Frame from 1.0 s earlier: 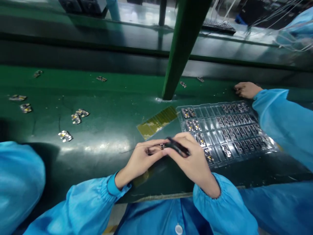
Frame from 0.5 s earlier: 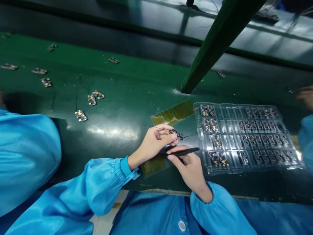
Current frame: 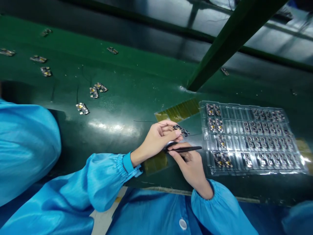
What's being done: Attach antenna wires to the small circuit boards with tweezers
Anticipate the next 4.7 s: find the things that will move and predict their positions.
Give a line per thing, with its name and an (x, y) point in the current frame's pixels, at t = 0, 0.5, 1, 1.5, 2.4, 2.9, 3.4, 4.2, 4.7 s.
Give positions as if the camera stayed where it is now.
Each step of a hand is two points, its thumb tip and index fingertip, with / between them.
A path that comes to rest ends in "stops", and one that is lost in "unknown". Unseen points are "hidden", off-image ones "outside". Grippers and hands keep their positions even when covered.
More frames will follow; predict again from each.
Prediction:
black tweezers: (185, 149) (185, 147) (184, 146) (188, 145) (217, 140) (215, 140) (216, 139) (217, 165) (209, 150)
small circuit board with antenna wire: (180, 130) (179, 134) hidden hidden (207, 135) (203, 135) (204, 135) (213, 135) (127, 47)
left hand: (182, 132)/(177, 127) (178, 137)/(174, 133) (162, 176)/(168, 178) (161, 175)/(166, 177) (192, 143)/(189, 131) (190, 143)/(189, 131) (190, 144)/(188, 132) (187, 133)/(181, 124) (141, 57)/(137, 54)
right hand: (171, 151)/(171, 149) (171, 148)/(172, 148) (170, 148)/(172, 148) (173, 146)/(176, 147) (202, 135)/(201, 136) (199, 134)/(199, 135) (199, 134)/(198, 135) (194, 149)/(205, 148) (192, 143)/(194, 140)

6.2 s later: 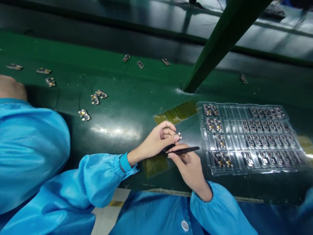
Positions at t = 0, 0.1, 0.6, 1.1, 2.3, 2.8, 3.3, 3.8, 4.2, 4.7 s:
black tweezers: (184, 151) (183, 151) (183, 152) (184, 148) (183, 150) (183, 147) (283, 150) (213, 142) (210, 142) (208, 142)
small circuit board with antenna wire: (178, 136) (177, 137) (175, 136) hidden hidden hidden (173, 154) (185, 143) (185, 145) (186, 146)
left hand: (181, 137)/(175, 132) (181, 138)/(176, 132) (179, 138)/(177, 132) (168, 182)/(172, 179) (163, 177)/(169, 176) (164, 178)/(169, 176) (168, 153)/(169, 149) (183, 150)/(184, 137) (183, 153)/(187, 141) (184, 153)/(187, 142)
right hand: (171, 153)/(171, 152) (170, 154)/(170, 153) (170, 154)/(170, 153) (171, 150)/(172, 151) (169, 153)/(169, 153) (170, 150)/(172, 150) (271, 141)/(266, 144) (197, 140)/(198, 139) (197, 140)/(198, 140) (193, 140)/(195, 139)

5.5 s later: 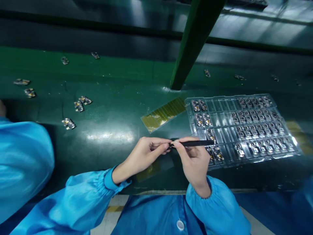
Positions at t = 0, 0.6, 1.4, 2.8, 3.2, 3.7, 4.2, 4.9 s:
black tweezers: (193, 144) (197, 172) (195, 163) (227, 156) (244, 150) (240, 148) (247, 129) (247, 124)
small circuit board with antenna wire: (170, 145) (180, 151) (158, 43) stops
left hand: (170, 147)/(174, 142) (168, 140)/(169, 140) (125, 49)/(122, 48) (177, 157)/(184, 155) (177, 155)/(184, 154) (176, 157)/(183, 154) (178, 159)/(184, 157) (177, 161)/(184, 159)
right hand: (176, 142)/(178, 142) (178, 158)/(181, 158) (181, 155)/(184, 155) (221, 152)/(221, 149) (241, 151)/(242, 147) (243, 152)/(241, 149) (238, 129)/(245, 127) (241, 126)/(250, 120)

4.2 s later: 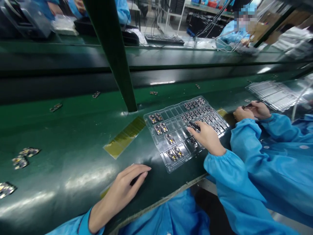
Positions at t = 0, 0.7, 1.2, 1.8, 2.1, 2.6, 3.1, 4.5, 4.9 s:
black tweezers: (195, 126) (195, 122) (195, 120) (197, 120) (194, 120) (191, 121) (195, 117) (154, 133) (152, 171)
left hand: (146, 174)/(151, 170) (145, 177)/(151, 172) (145, 177)/(152, 173) (145, 178)/(152, 173) (145, 179)/(152, 175) (145, 180)/(152, 175) (144, 180)/(152, 175) (133, 154)/(133, 149) (133, 154)/(132, 153)
right hand: (189, 128)/(194, 124) (192, 125)/(196, 119) (195, 122)/(197, 120) (196, 122)/(198, 123) (192, 122)/(196, 123) (193, 125)/(195, 123) (187, 119)/(188, 118) (148, 135)/(148, 130) (142, 173)/(137, 183)

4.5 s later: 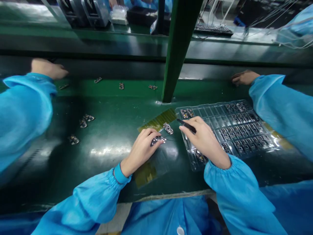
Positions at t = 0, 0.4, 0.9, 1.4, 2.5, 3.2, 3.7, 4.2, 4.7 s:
black tweezers: (187, 126) (185, 161) (170, 159) (169, 160) (171, 156) (168, 157) (182, 152) (203, 149) (189, 142)
small circuit board with antenna wire: (157, 140) (156, 141) (160, 143) (163, 148) (160, 144) hidden hidden (167, 147) (166, 148)
clear sheet partly covered with yellow tape strips: (150, 172) (150, 172) (150, 172) (150, 172) (150, 172) (144, 168) (144, 166) (148, 170) (148, 170)
left hand: (163, 141)/(162, 136) (163, 141)/(161, 140) (163, 144)/(162, 142) (167, 148)/(165, 145) (163, 144)/(163, 141) (152, 192)/(158, 188) (151, 187)/(154, 186) (170, 152)/(170, 143) (166, 154)/(169, 145)
right hand: (182, 127)/(180, 122) (176, 160)/(169, 167) (158, 164)/(158, 163) (158, 165)/(158, 164) (158, 160)/(161, 161) (157, 162)/(157, 162) (169, 153)/(171, 153) (186, 149)/(189, 150) (176, 142)/(178, 142)

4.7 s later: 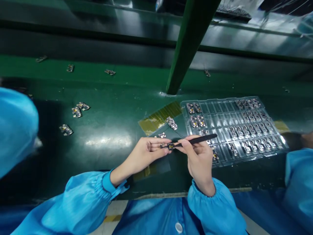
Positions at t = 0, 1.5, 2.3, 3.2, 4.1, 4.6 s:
black tweezers: (197, 140) (188, 155) (195, 158) (195, 156) (173, 160) (172, 158)
small circuit board with antenna wire: (169, 146) (168, 144) (133, 69) (105, 78) stops
small circuit board with antenna wire: (160, 136) (160, 136) (160, 136) (157, 135) (164, 146) (164, 147)
left hand: (170, 152)/(172, 142) (169, 146)/(170, 143) (132, 70)/(131, 71) (159, 138)/(157, 133) (167, 148)/(165, 144) (167, 146)/(165, 144)
right hand: (182, 140)/(184, 140) (176, 150)/(175, 147) (182, 151)/(179, 152) (182, 153)/(179, 152) (160, 164)/(159, 164) (159, 162)/(159, 161)

